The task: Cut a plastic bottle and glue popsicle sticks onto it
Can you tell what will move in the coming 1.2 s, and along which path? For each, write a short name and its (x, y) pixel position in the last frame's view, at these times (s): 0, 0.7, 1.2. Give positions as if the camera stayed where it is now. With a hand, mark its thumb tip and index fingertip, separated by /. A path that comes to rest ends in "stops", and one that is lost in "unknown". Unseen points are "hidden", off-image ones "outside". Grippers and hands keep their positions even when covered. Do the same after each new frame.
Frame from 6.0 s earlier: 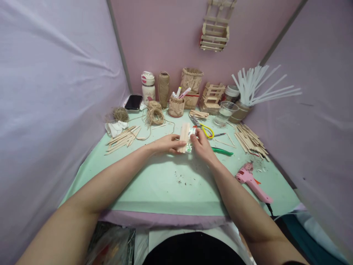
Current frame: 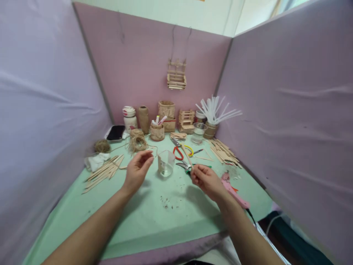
wooden popsicle stick: (186, 158) (163, 172) (162, 171)
left hand: (154, 158)/(152, 152) (160, 166)/(160, 165) (159, 165)/(159, 165)
right hand: (193, 167)/(195, 174) (182, 178)/(180, 190) (221, 182)/(227, 183)

